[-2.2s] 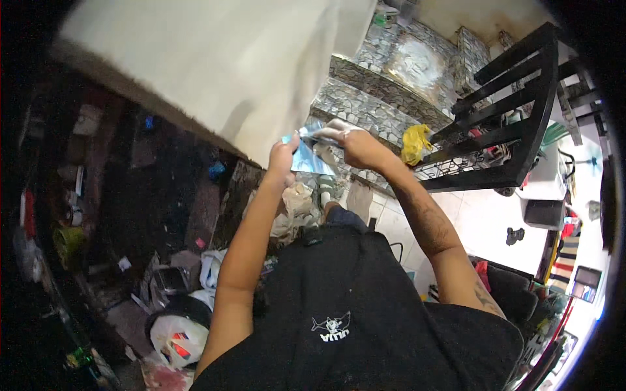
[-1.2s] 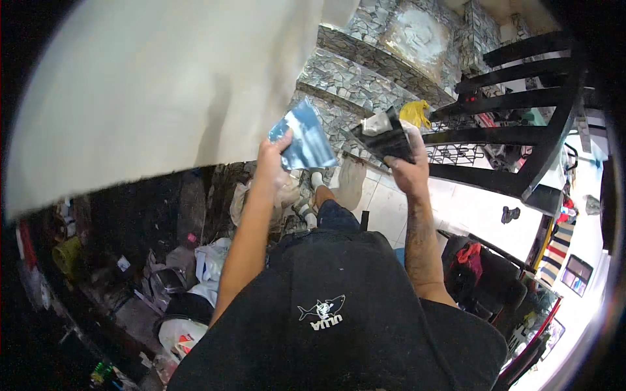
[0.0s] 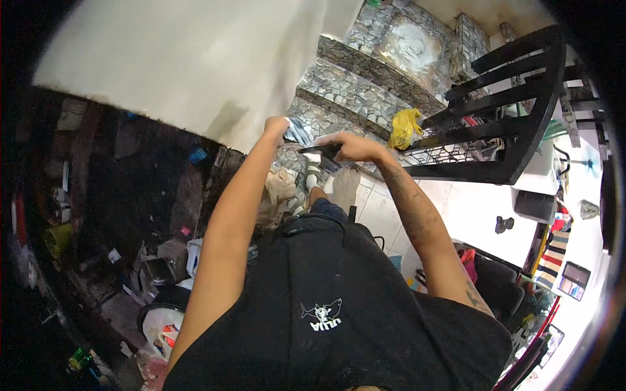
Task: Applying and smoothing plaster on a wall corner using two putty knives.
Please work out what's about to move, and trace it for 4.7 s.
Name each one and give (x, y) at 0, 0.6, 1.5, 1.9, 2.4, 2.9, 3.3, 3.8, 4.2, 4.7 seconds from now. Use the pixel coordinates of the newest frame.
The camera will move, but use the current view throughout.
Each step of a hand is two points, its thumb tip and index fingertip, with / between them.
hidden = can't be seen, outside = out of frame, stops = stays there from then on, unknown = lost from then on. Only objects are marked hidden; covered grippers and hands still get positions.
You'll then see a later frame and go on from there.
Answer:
flat steel putty knife: (296, 132) (321, 145) (282, 146) (208, 224) hidden hidden hidden hidden hidden (232, 256)
flat steel putty knife: (321, 153) (361, 160) (348, 123) outside outside outside outside outside outside outside
left hand: (287, 125)/(288, 126) (308, 139)/(312, 135) (265, 145)/(268, 141) (199, 224)/(204, 218) (204, 222)/(208, 221) (208, 217)/(211, 217) (209, 217)/(212, 218) (209, 219)/(212, 220) (210, 227)/(213, 228) (213, 246)/(215, 245)
right hand: (339, 157)/(315, 143) (373, 171)/(354, 149) (359, 130)/(343, 107) outside outside outside outside outside outside outside

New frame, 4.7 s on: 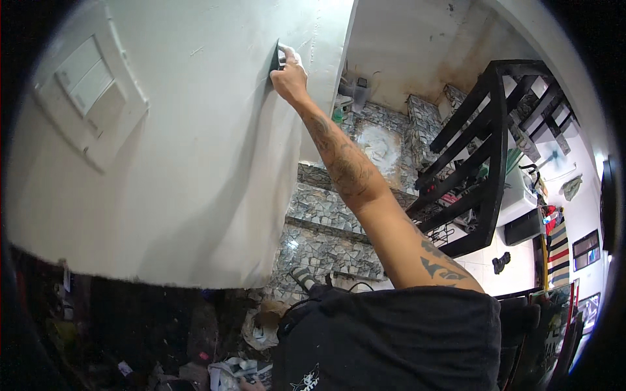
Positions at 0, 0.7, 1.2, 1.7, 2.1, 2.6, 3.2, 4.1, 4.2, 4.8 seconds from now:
flat steel putty knife: (256, 375) (262, 311) (251, 330) hidden hidden hidden hidden (256, 325) (257, 317) (262, 295)
flat steel putty knife: (276, 59) (309, 308) (314, 227) (324, 46) (315, 37) (313, 37) (302, 43) (319, 273) (317, 282) (313, 202)
left hand: (237, 369)/(237, 368) (254, 316)/(253, 309) (228, 332)/(229, 320) (189, 365)/(189, 366) (201, 355)/(201, 359) (205, 353)/(205, 355) (207, 354)/(207, 353) (247, 344)/(236, 333) (251, 335)/(242, 325) (247, 293)/(248, 279)
right hand: (282, 71)/(286, 47) (328, 323)/(318, 304) (325, 240)/(308, 221) (325, 57)/(325, 43) (315, 47)/(315, 35) (311, 47)/(317, 37) (304, 53)/(303, 38) (329, 285)/(316, 240) (327, 297)/(317, 258) (323, 211)/(313, 193)

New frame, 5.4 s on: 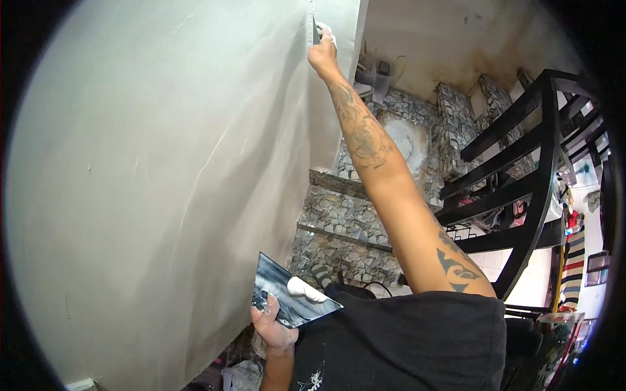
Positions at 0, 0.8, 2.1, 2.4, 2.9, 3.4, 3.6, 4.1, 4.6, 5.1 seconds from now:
flat steel putty knife: (289, 295) (292, 298) (289, 299) (304, 306) (296, 285) (299, 285) (295, 293) (291, 301) (317, 288) (346, 243)
flat steel putty knife: (316, 32) (312, 25) (334, 312) (354, 219) (315, 30) (307, 31) (282, 60) (320, 239) (359, 290) (359, 236)
left hand: (271, 298)/(268, 282) (274, 299)/(271, 284) (274, 306)/(273, 297) (285, 310)/(281, 294) (283, 288)/(278, 275) (287, 290)/(277, 274) (285, 298)/(276, 283) (274, 305)/(274, 293) (301, 286)/(305, 276) (342, 227)/(341, 233)
right hand: (319, 44)/(318, 25) (311, 39)/(315, 16) (343, 320)/(325, 314) (362, 229)/(346, 207) (314, 46)/(318, 24) (309, 50)/(315, 27) (289, 79)/(292, 48) (334, 265)/(317, 214) (373, 296)/(354, 283) (372, 244)/(354, 233)

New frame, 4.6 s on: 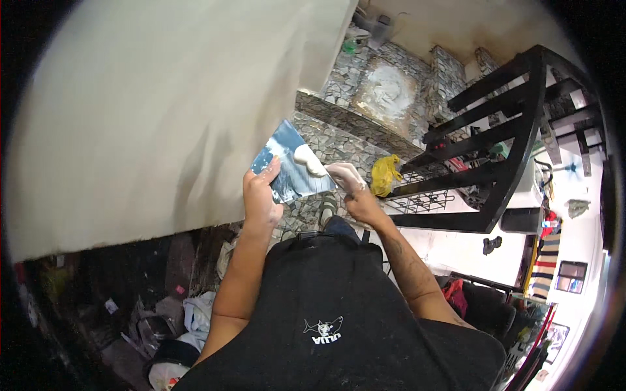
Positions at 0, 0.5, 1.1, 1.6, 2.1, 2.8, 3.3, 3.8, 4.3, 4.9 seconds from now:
flat steel putty knife: (292, 166) (324, 151) (301, 158) (238, 240) (235, 268) (232, 303) (243, 199) (276, 135) (284, 151) (281, 159)
flat steel putty knife: (337, 179) (339, 144) (329, 166) (322, 47) outside (178, 7) (321, 114) (316, 145) (333, 19) outside
left hand: (276, 159)/(281, 152) (322, 135)/(320, 141) (305, 143)/(305, 148) (248, 256)/(243, 251) (247, 299)/(248, 299) (225, 295)/(225, 294) (223, 199)/(227, 189) (271, 135)/(274, 131) (264, 152)/(264, 144) (260, 159)/(259, 152)
right hand: (352, 192)/(333, 166) (351, 154)/(333, 140) (336, 171)/(323, 157) (332, 57)/(337, 39) outside (194, 30)/outside (325, 147)/(324, 98) (322, 152)/(310, 132) (336, 34)/(337, 11) outside

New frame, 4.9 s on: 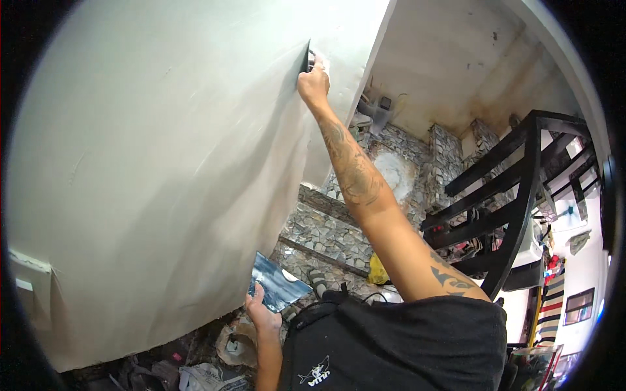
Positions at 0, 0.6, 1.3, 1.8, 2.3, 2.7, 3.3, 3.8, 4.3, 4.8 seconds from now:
flat steel putty knife: (275, 284) (291, 289) (289, 262) (285, 282) (275, 289) (277, 291) (277, 273) (282, 274) (296, 274) (321, 260)
flat steel putty knife: (306, 59) (194, 167) (325, 267) (336, 94) (322, 52) (296, 73) (168, 260) (345, 254) (327, 286) (363, 274)
left hand: (257, 285)/(256, 276) (266, 286)/(268, 280) (280, 260)/(278, 252) (267, 283)/(264, 267) (262, 292)/(257, 278) (264, 289)/(260, 279) (269, 289)/(271, 280) (271, 271)/(273, 262) (285, 268)/(288, 260) (313, 253)/(313, 250)
right hand: (307, 76)/(313, 54) (229, 216)/(202, 157) (343, 276)/(324, 264) (333, 107)/(334, 91) (316, 65)/(325, 51) (298, 91)/(305, 66) (191, 282)/(166, 240) (343, 275)/(351, 243) (339, 298)/(323, 281) (355, 278)/(355, 268)

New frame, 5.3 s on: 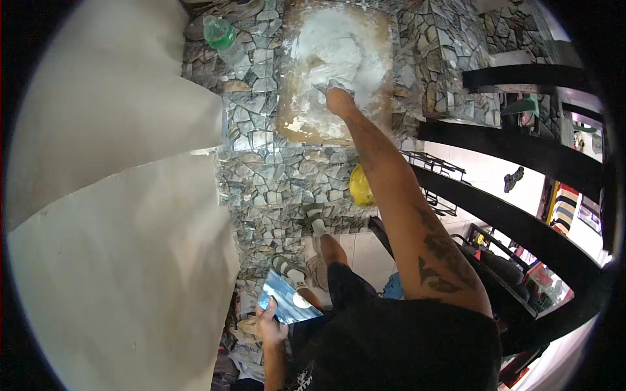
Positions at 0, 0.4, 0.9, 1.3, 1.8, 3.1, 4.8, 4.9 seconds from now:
flat steel putty knife: (288, 300) (284, 295) (281, 295) (271, 223) (270, 325) outside outside outside
flat steel putty knife: (335, 88) (334, 106) (340, 93) (346, 126) (323, 288) (293, 381) outside outside
left hand: (270, 300)/(271, 296) (271, 297)/(270, 292) (268, 299)/(268, 292) (254, 225)/(252, 217) (241, 324)/(241, 309) outside outside outside/(224, 390)
right hand: (329, 98)/(328, 95) (328, 117)/(329, 117) (345, 94)/(332, 92) (357, 139)/(344, 112) (344, 291)/(318, 299) (300, 388)/(290, 368) outside outside

